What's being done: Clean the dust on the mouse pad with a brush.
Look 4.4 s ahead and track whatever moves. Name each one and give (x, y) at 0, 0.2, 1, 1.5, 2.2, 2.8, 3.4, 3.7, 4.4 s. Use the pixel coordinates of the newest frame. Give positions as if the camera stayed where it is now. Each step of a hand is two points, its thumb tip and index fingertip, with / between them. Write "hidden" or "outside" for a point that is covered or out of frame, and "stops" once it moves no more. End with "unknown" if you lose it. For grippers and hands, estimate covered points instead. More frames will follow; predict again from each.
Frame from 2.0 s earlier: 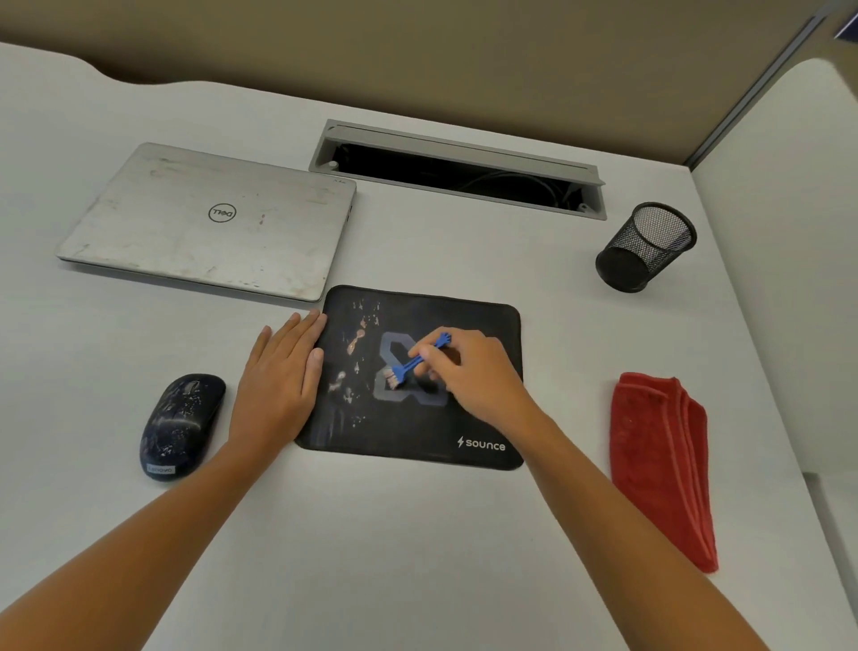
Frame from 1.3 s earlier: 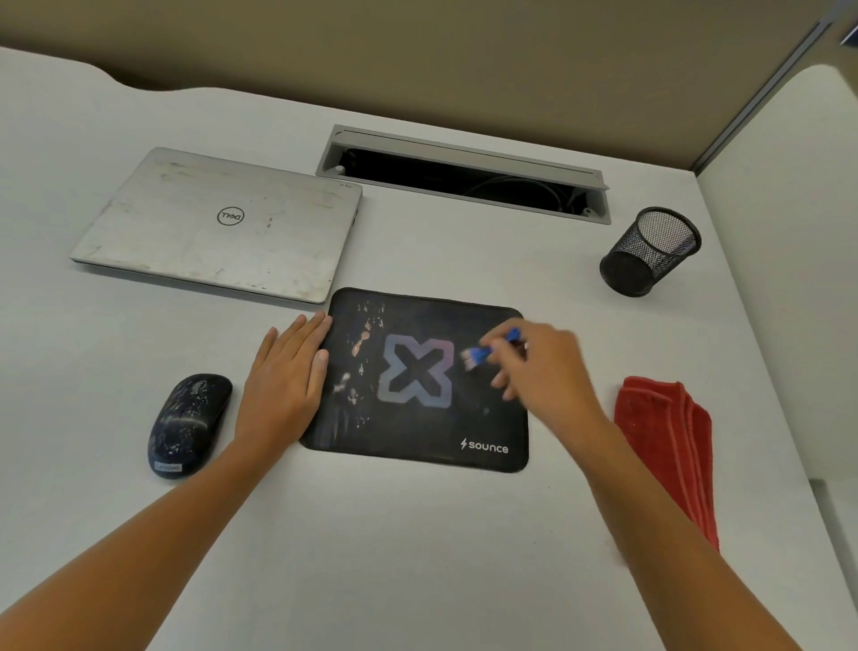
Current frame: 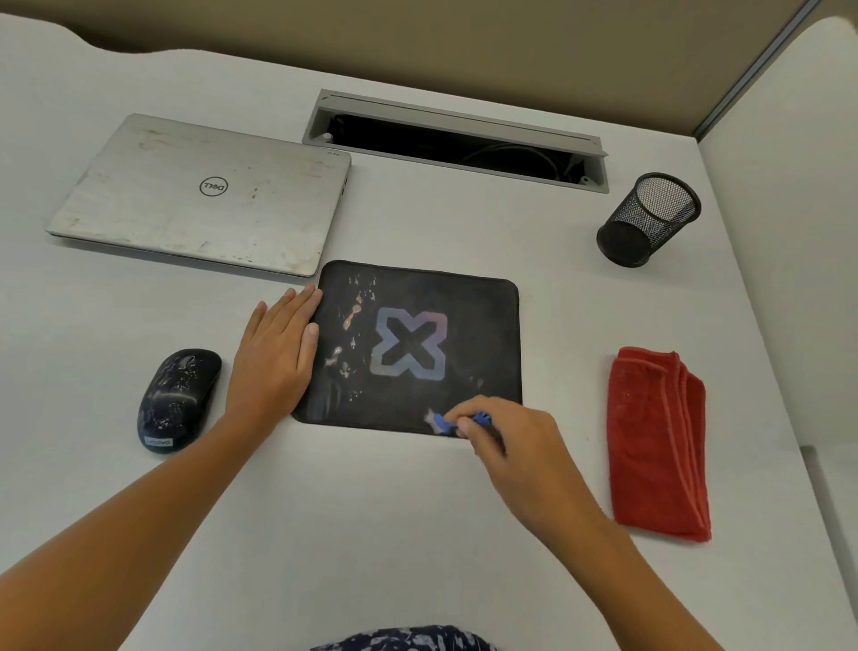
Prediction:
small blue brush: (456, 423) (533, 406) (379, 396) (389, 392) (435, 408) (561, 417) (502, 380) (489, 358) (443, 270)
right hand: (473, 417)/(463, 416) (534, 413)/(519, 413) (392, 398)/(383, 394) (391, 392)/(387, 399) (455, 401)/(453, 414) (561, 413)/(557, 422) (529, 364)/(522, 365) (502, 347)/(491, 347) (442, 258)/(438, 261)

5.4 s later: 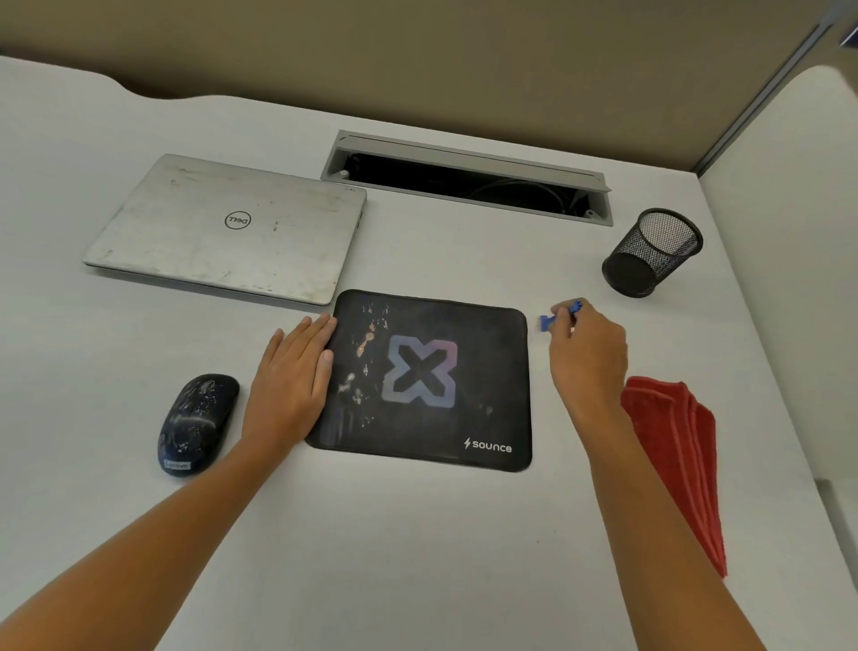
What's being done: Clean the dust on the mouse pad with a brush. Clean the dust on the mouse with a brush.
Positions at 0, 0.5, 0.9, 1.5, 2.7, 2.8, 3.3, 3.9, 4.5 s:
small blue brush: (559, 315) (517, 362) (367, 388) (197, 414) (256, 352) (233, 354) (236, 362) (197, 421) (194, 458)
left hand: (323, 353)/(329, 319) (332, 352)/(332, 321) (236, 349)/(256, 316) (153, 506)/(186, 365) (172, 482)/(195, 367) stops
right hand: (558, 311)/(550, 316) (525, 360)/(518, 352) (376, 385)/(368, 378) (216, 397)/(202, 405) (263, 339)/(259, 343) (250, 344)/(240, 349) (241, 353)/(240, 354) (186, 418)/(207, 410) (196, 458)/(204, 449)

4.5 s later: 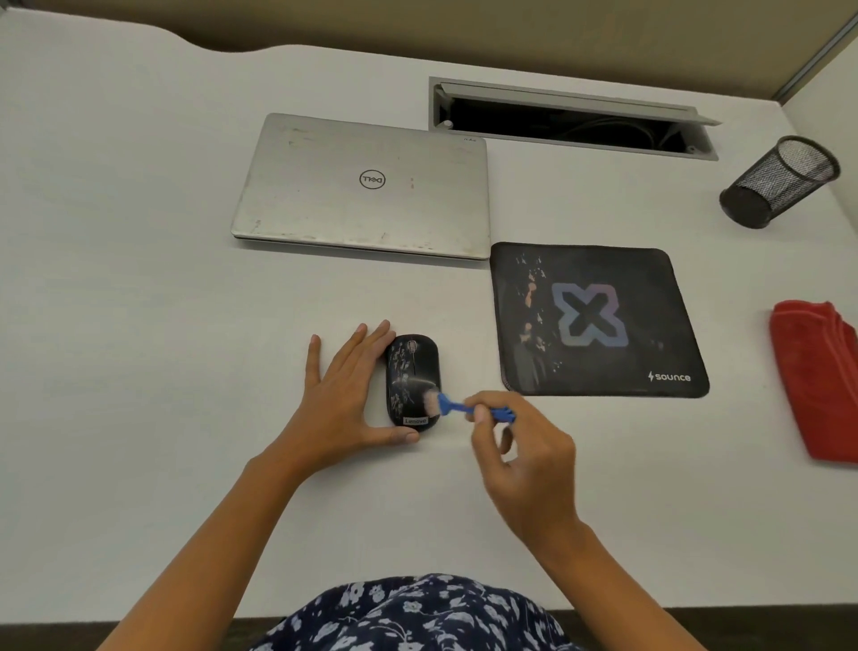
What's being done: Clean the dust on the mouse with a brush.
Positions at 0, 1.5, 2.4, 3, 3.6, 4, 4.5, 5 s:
small blue brush: (469, 408) (473, 360) (455, 320) (459, 321) (458, 330) (496, 356) (459, 377) (502, 375)
right hand: (479, 408)/(471, 400) (483, 355)/(471, 354) (473, 306)/(461, 310) (472, 312)/(460, 313) (480, 315)/(468, 319) (505, 347)/(493, 346) (483, 364)/(471, 366) (517, 370)/(502, 368)

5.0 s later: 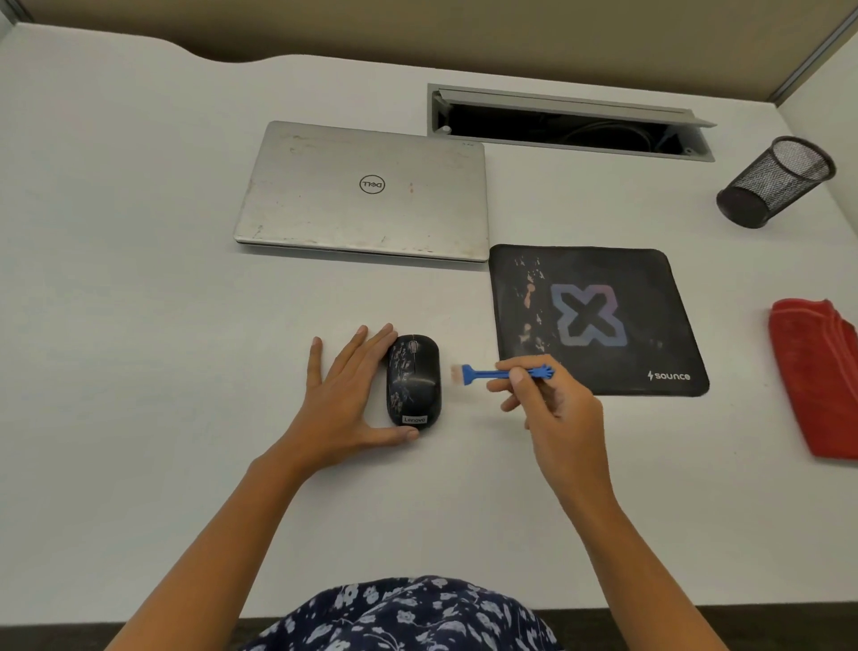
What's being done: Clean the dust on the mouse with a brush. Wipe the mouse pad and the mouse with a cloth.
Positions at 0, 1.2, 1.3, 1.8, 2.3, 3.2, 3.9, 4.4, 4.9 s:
small blue brush: (501, 375) (612, 364) (636, 358) (836, 226) (810, 154) (789, 176) stops
red folded cloth: (819, 378) (819, 378) (819, 378) (819, 378) (819, 378) (819, 378) (836, 367) (613, 297) (580, 272)
left hand: (422, 433)/(397, 329) (462, 415)/(426, 297) (486, 371)/(465, 282) (535, 314)/(511, 277) (544, 317)/(514, 283) (541, 315)/(516, 282) (531, 312)/(516, 288) (507, 311)/(495, 270) (500, 328)/(491, 268)
right hand: (517, 370)/(501, 367) (644, 369)/(625, 357) (679, 359)/(660, 349) outside outside/(850, 136) (838, 297)/(853, 268) (825, 334)/(846, 342) (610, 265)/(632, 238) (537, 268)/(534, 223)

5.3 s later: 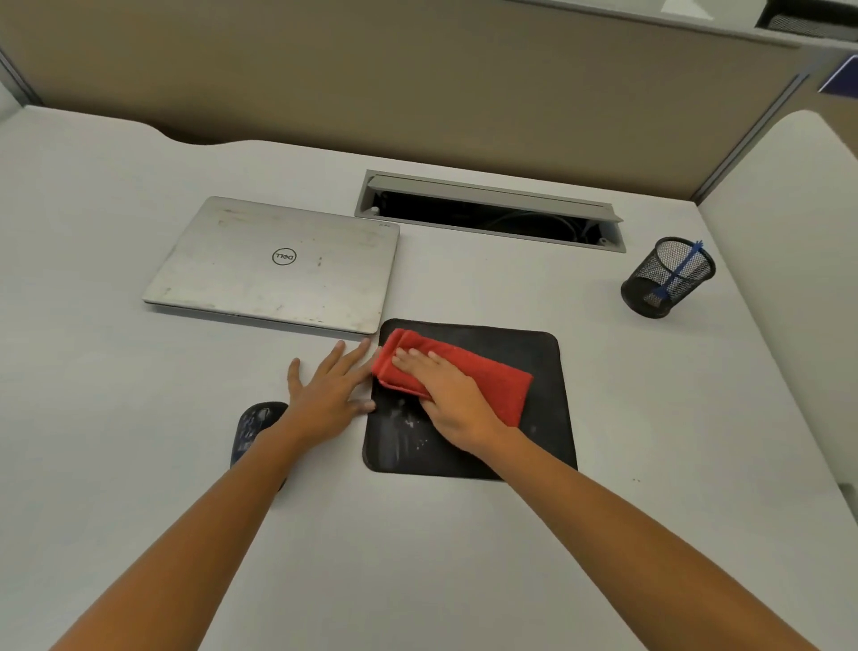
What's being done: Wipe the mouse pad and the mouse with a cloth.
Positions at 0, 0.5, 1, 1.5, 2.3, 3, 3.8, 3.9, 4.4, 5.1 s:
red folded cloth: (454, 380) (433, 423) (443, 403) (443, 487) (422, 474) (417, 409) (413, 377) (414, 419) (428, 484) (463, 434)
left hand: (367, 391)/(378, 346) (353, 369)/(379, 342) (357, 372)/(376, 341) (353, 371)/(378, 343) (360, 377)/(377, 343) (355, 376)/(378, 340) (360, 374)/(378, 340) (360, 376)/(379, 341) (363, 375)/(381, 342) (374, 386)/(379, 342)
right hand: (423, 394)/(396, 355) (432, 385)/(412, 369) (393, 376)/(401, 331) (393, 460)/(379, 410) (384, 439)/(395, 391) (386, 386)/(411, 348) (388, 358)/(413, 322) (384, 392)/(405, 352) (398, 450)/(397, 403) (436, 420)/(402, 387)

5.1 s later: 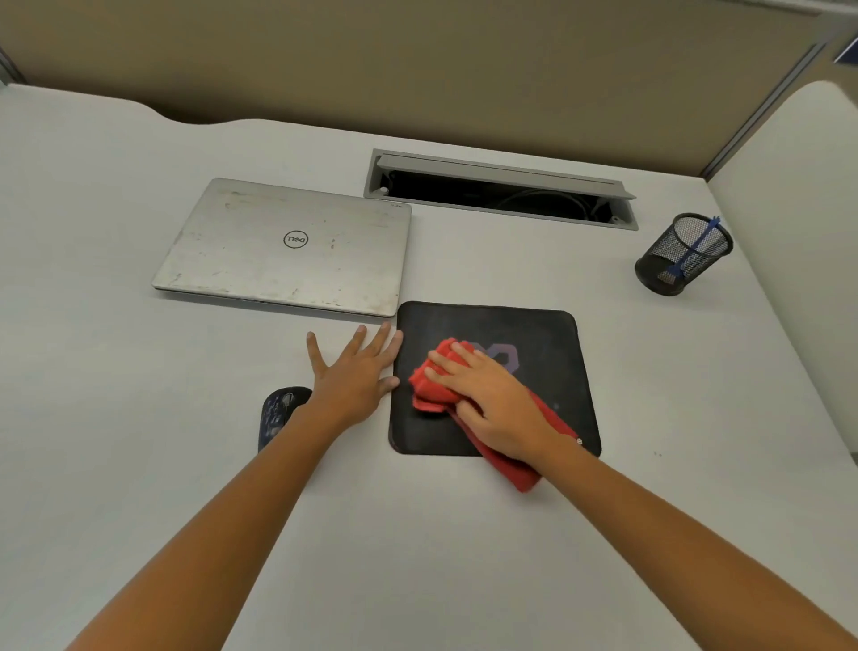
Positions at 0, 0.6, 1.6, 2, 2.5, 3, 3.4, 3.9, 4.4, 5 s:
red folded cloth: (491, 413) (498, 447) (530, 429) (487, 358) (482, 371) (535, 457) (490, 455) (480, 356) (447, 389) (453, 435)
left hand: (396, 369)/(399, 324) (397, 371)/(401, 325) (398, 371)/(400, 326) (404, 378)/(401, 326) (412, 413)/(400, 327) (410, 412)/(399, 327) (411, 413)/(398, 327) (411, 412)/(398, 326) (411, 414)/(398, 326) (399, 411)/(395, 327)
right hand: (460, 400)/(426, 369) (469, 445)/(426, 422) (496, 436)/(457, 404) (451, 343)/(440, 304) (452, 352)/(429, 317) (493, 447)/(467, 405) (446, 440)/(431, 391) (451, 320)/(469, 289) (419, 364)/(416, 322) (413, 418)/(408, 369)

